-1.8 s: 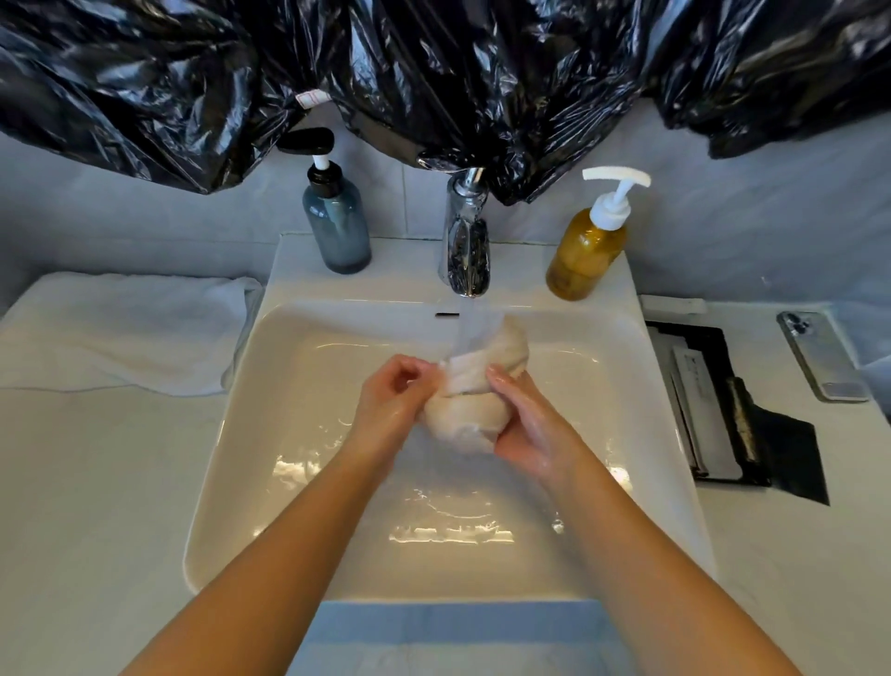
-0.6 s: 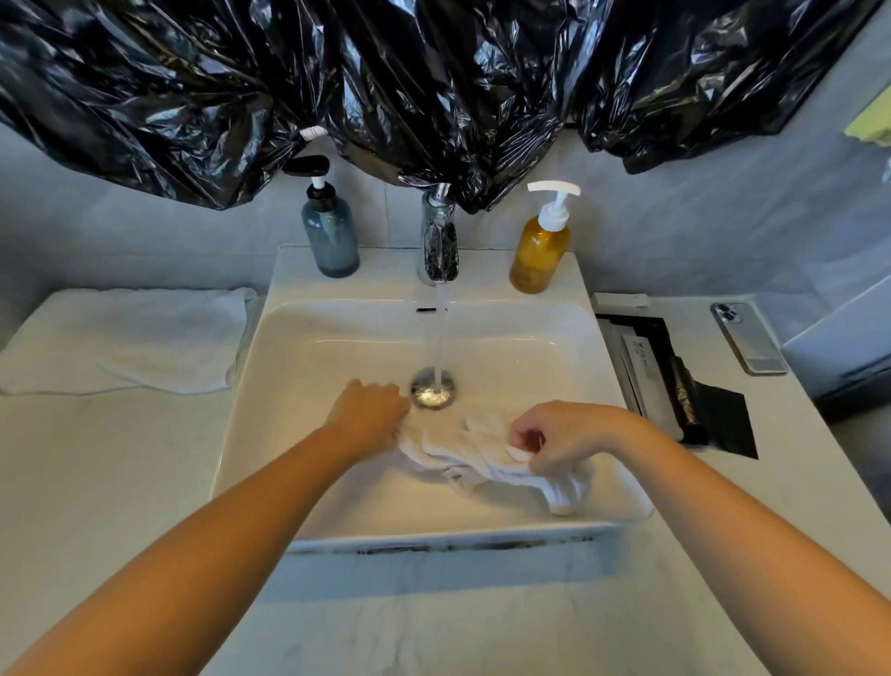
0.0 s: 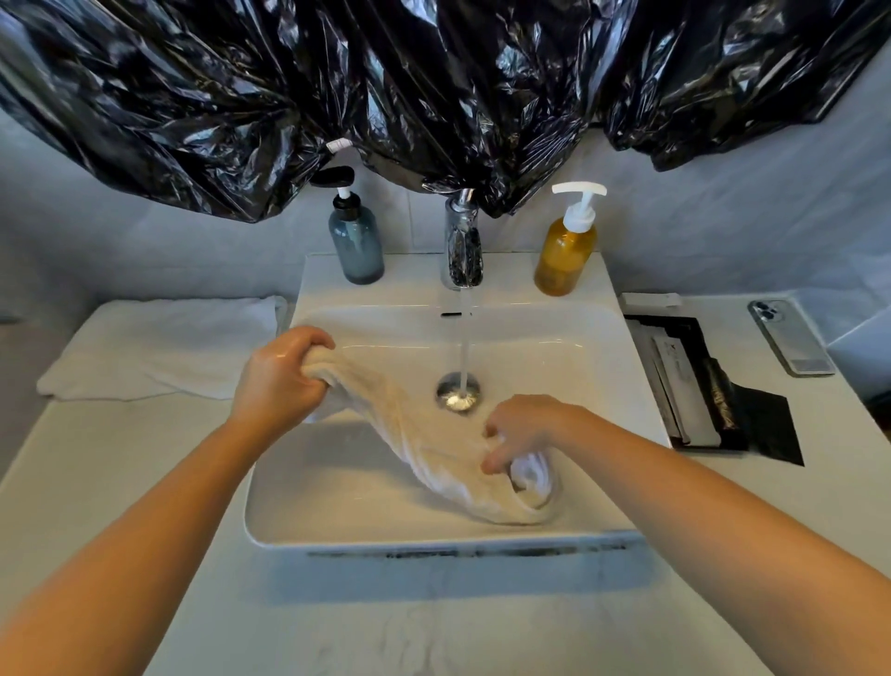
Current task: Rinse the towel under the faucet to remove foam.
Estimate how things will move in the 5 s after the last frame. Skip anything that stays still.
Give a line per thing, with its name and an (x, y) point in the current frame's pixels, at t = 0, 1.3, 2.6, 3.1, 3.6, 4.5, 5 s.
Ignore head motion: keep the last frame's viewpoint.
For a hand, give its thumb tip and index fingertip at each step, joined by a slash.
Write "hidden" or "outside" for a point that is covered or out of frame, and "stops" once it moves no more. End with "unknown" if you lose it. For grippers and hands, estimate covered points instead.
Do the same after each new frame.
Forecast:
wet white towel: (434, 449) (494, 435) (486, 422) (483, 419) (490, 400) (494, 402) (495, 359)
left hand: (322, 367)/(330, 346) (421, 459)/(426, 423) (443, 317)/(446, 341) (438, 324)/(443, 340) (451, 327)/(452, 340) (483, 378)/(482, 349) (443, 331)/(443, 309)
right hand: (481, 469)/(493, 446) (506, 434)/(486, 388) (463, 346)/(450, 349) (461, 348)/(450, 352) (482, 317)/(468, 332) (466, 325)/(466, 340) (483, 366)/(482, 354)

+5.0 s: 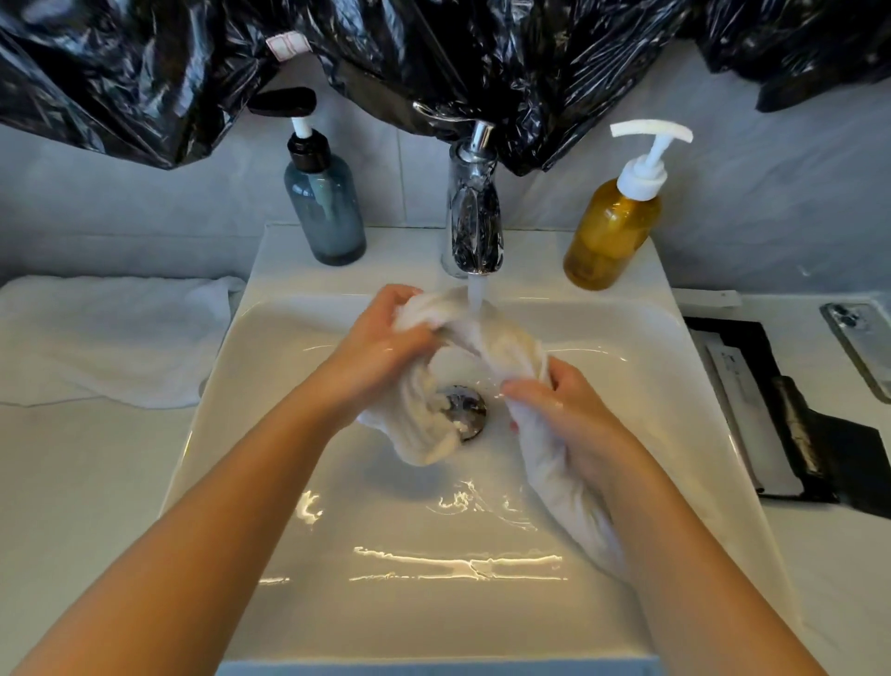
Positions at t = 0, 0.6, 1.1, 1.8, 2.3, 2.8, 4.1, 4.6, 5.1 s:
wet white towel: (512, 376) (479, 428) (489, 421) (484, 411) (470, 367) (477, 397) (462, 393) (480, 380) (482, 360)
left hand: (439, 335)/(440, 303) (439, 317)/(437, 342) (459, 340)/(460, 372) (472, 386)/(464, 355) (401, 331)/(415, 330) (447, 315)/(459, 360) (452, 365)/(432, 384) (466, 384)/(464, 384) (466, 360)/(468, 366)
right hand: (495, 385)/(493, 368) (475, 349)/(468, 357) (490, 335)/(494, 343) (476, 301)/(466, 324) (480, 396)/(483, 383) (469, 316)/(457, 344) (486, 331)/(480, 371) (484, 333)/(483, 355) (510, 368)/(508, 377)

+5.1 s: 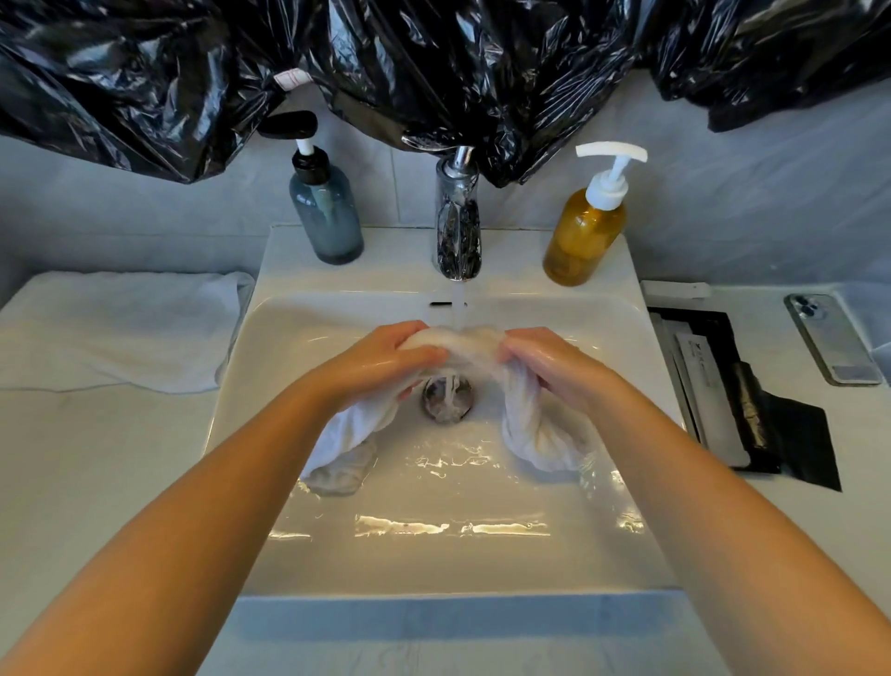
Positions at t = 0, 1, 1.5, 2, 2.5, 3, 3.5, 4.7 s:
wet white towel: (466, 351) (464, 384) (456, 378) (444, 351) (460, 387) (436, 351) (453, 373) (435, 444)
left hand: (451, 352)/(454, 357) (470, 327)/(473, 351) (470, 387)/(452, 346) (425, 335)/(423, 344) (455, 334)/(471, 345) (416, 288)/(417, 325) (427, 311)/(431, 324) (430, 449)/(422, 440)
right hand: (491, 357)/(490, 365) (473, 334)/(460, 344) (464, 299)/(460, 340) (476, 371)/(482, 342) (478, 310)/(464, 344) (447, 370)/(461, 330) (468, 318)/(459, 332) (461, 326)/(464, 366)

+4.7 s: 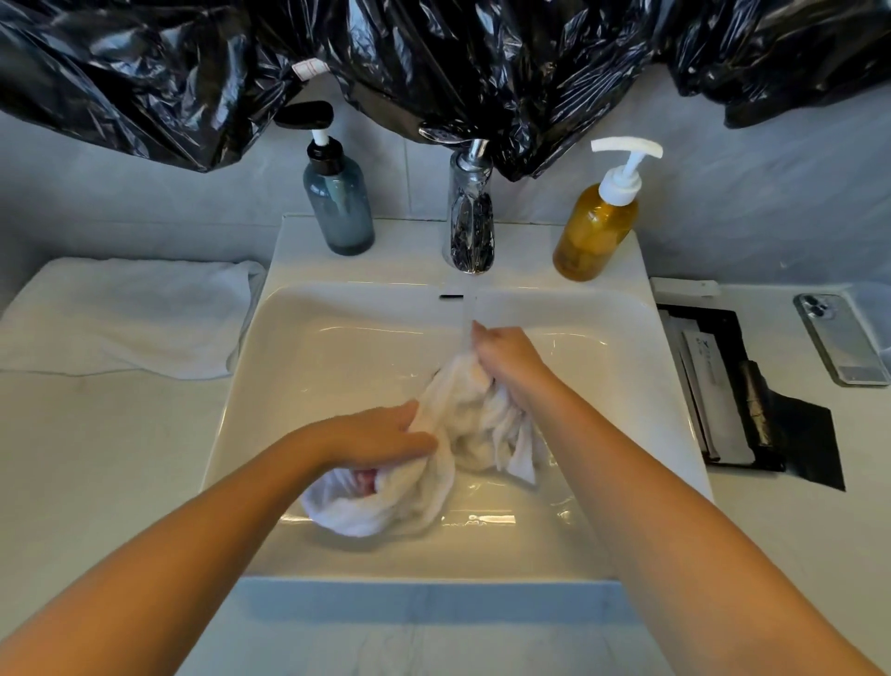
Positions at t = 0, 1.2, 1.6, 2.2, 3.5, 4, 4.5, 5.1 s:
wet white towel: (443, 435) (460, 422) (432, 411) (464, 400) (463, 408) (465, 397) (489, 391) (464, 389)
left hand: (439, 439)/(430, 431) (458, 342)/(458, 353) (427, 296)/(445, 311) (461, 329)/(468, 348) (446, 312)/(451, 335) (447, 306)/(447, 332) (467, 303)/(483, 326) (463, 386)/(458, 374)
right hand: (470, 319)/(473, 358) (482, 320)/(475, 336) (450, 383)/(466, 326) (487, 289)/(473, 326) (465, 311)/(464, 330) (463, 301)/(458, 312) (493, 319)/(483, 322) (551, 324)/(545, 331)

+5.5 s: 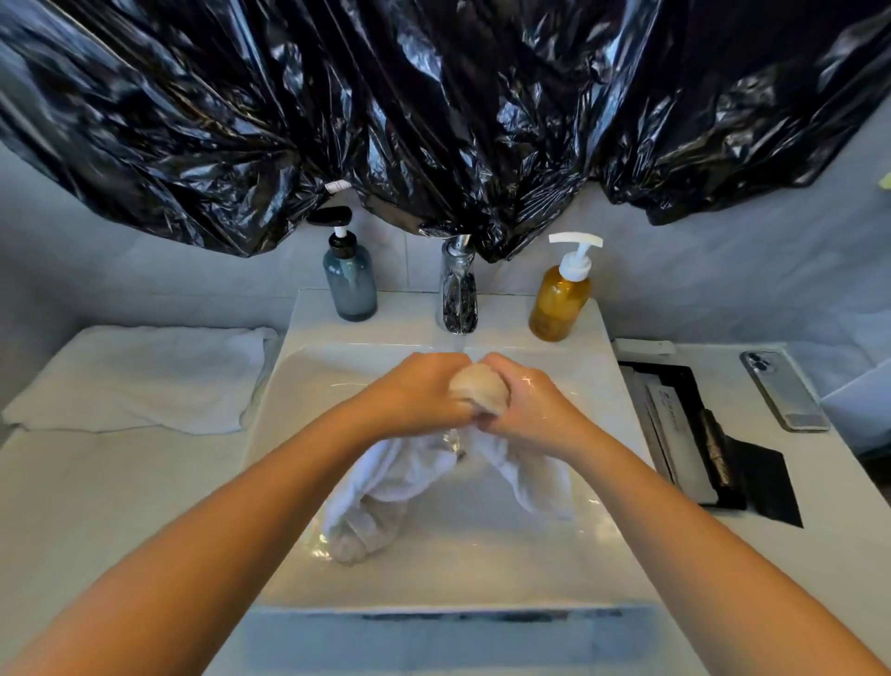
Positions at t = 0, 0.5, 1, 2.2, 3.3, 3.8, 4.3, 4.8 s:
wet white towel: (452, 425) (478, 303) (486, 220) (451, 365) (449, 433) (461, 389) (453, 427) (450, 421)
left hand: (468, 408)/(475, 391) (442, 339)/(437, 322) (489, 223)/(482, 185) (353, 403)/(338, 361) (435, 375)/(435, 364) (490, 432)/(449, 365) (457, 445)/(464, 414) (457, 444)/(457, 416)
right hand: (470, 421)/(465, 380) (522, 310)/(519, 295) (498, 260)/(499, 218) (487, 354)/(493, 321) (445, 389)/(449, 385) (474, 383)/(464, 377) (471, 377)/(458, 372) (472, 376)/(464, 366)

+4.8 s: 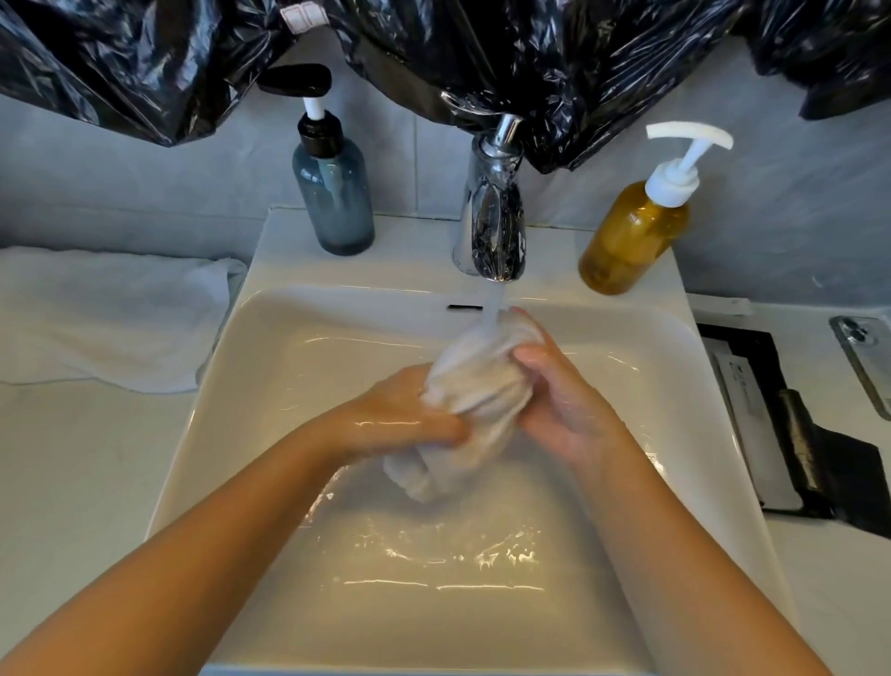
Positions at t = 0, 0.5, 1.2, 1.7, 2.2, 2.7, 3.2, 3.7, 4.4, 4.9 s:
wet white towel: (469, 401) (494, 386) (484, 405) (495, 391) (499, 390) (501, 384) (484, 398) (482, 384) (463, 387) (467, 382)
left hand: (481, 439)/(479, 393) (491, 449)/(487, 412) (484, 442)/(498, 414) (492, 460)/(484, 420) (510, 462)/(519, 425) (505, 453)/(516, 393) (486, 478)/(503, 460) (466, 420)/(450, 374) (461, 458)/(470, 396) (481, 463)/(481, 422)
right hand: (508, 342)/(490, 323) (512, 352)/(491, 334) (516, 332)/(490, 322) (506, 353)/(507, 326) (508, 345)/(481, 317) (522, 324)/(509, 305) (496, 331)/(464, 331) (486, 308)/(492, 321) (462, 337)/(466, 314) (473, 322)/(472, 296)

